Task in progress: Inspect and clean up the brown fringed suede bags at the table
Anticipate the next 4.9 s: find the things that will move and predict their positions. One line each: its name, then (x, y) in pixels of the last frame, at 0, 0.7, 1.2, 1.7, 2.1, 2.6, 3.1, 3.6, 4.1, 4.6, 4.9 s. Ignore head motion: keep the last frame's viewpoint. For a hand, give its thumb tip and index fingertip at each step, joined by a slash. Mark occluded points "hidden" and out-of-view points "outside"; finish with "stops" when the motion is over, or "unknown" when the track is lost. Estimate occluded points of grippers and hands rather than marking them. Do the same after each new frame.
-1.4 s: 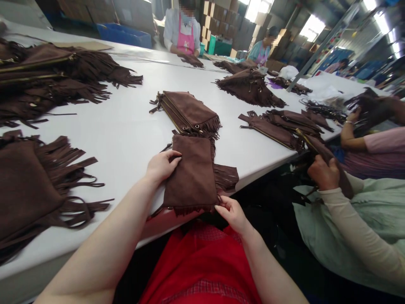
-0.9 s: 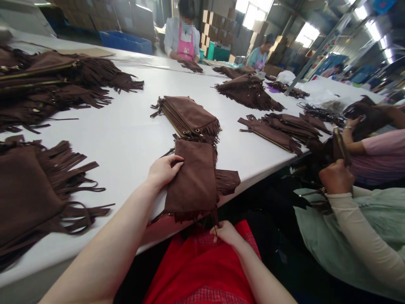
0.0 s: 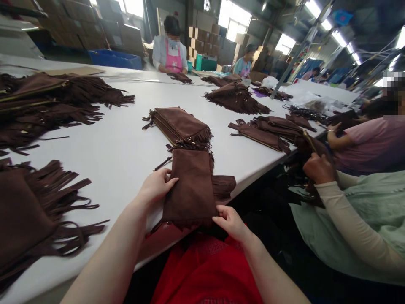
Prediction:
left hand: (177, 178)/(173, 175) (174, 173)/(174, 169) (175, 173)/(176, 168) (178, 165)/(179, 163) (175, 164)/(175, 165) (175, 165)/(175, 167) (179, 169)/(179, 173) (178, 168)/(177, 170) stops
right hand: (211, 219)/(208, 217) (208, 221)/(207, 231) (214, 241)/(209, 241) (212, 257)/(206, 249) (207, 223)/(205, 215) (203, 247)/(200, 244) (218, 255)/(215, 241) (219, 234)/(218, 232) (199, 222)/(203, 224) (217, 235)/(213, 234) (206, 222)/(206, 229)

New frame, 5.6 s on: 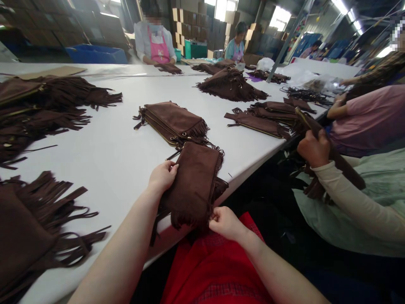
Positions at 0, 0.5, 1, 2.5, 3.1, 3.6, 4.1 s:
left hand: (177, 165)/(176, 168) (178, 166)/(178, 169) (177, 166)/(177, 168) (180, 167)/(181, 167) (182, 161)/(179, 163) (186, 161)/(183, 165) (185, 161)/(183, 164)
right hand: (210, 224)/(213, 228) (222, 233)/(223, 234) (223, 230)/(220, 230) (211, 229)/(213, 233) (208, 249)/(206, 239) (206, 224)/(202, 215) (202, 223)/(202, 219)

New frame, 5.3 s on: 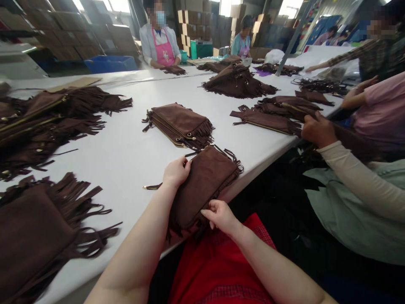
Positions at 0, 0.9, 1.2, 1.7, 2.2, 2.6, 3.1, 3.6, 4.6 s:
right hand: (202, 212)/(205, 216) (223, 241)/(220, 237) (224, 208)/(224, 195) (207, 212)/(206, 217) (220, 237)/(217, 236) (218, 204)/(217, 201) (210, 212)/(212, 214) (219, 229)/(220, 233) (211, 208)/(213, 211)

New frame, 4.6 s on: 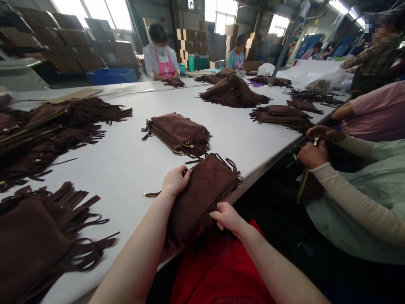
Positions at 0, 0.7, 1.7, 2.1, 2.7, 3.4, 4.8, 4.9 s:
right hand: (209, 214)/(211, 217) (218, 211)/(217, 208) (223, 213)/(222, 206) (211, 212)/(215, 218) (223, 245)/(221, 248) (207, 218)/(210, 229) (210, 222)/(211, 228) (213, 227)/(214, 234)

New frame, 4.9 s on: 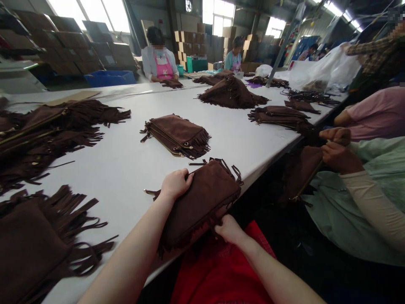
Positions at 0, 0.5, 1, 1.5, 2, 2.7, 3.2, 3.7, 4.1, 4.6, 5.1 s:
brown fringed suede bag: (198, 198) (198, 199) (205, 222) (193, 203) (193, 198) (196, 193) stops
left hand: (193, 174)/(188, 178) (193, 174)/(187, 179) (209, 175)/(202, 186) (191, 177)/(184, 182) (190, 172)/(183, 176) (191, 170)/(187, 173) stops
right hand: (213, 229)/(214, 235) (237, 241)/(233, 238) (243, 216)/(238, 202) (235, 223)/(234, 210) (210, 210)/(210, 207) (212, 215)/(213, 223) (227, 236)/(221, 236) (216, 204)/(215, 202) (208, 208)/(207, 206) (218, 226)/(218, 234) (218, 206)/(218, 203)

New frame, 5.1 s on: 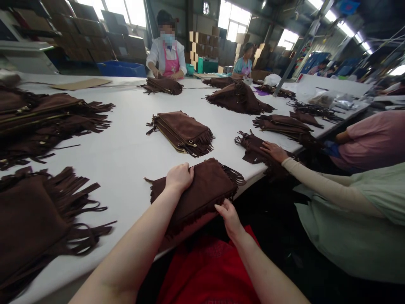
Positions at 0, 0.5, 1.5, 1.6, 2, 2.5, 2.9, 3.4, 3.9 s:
right hand: (216, 205)/(215, 202) (212, 212)/(211, 219) (212, 205)/(218, 216) (211, 205)/(216, 216) (214, 222)/(212, 226) (215, 225)/(216, 229) (218, 235)/(217, 228) unknown

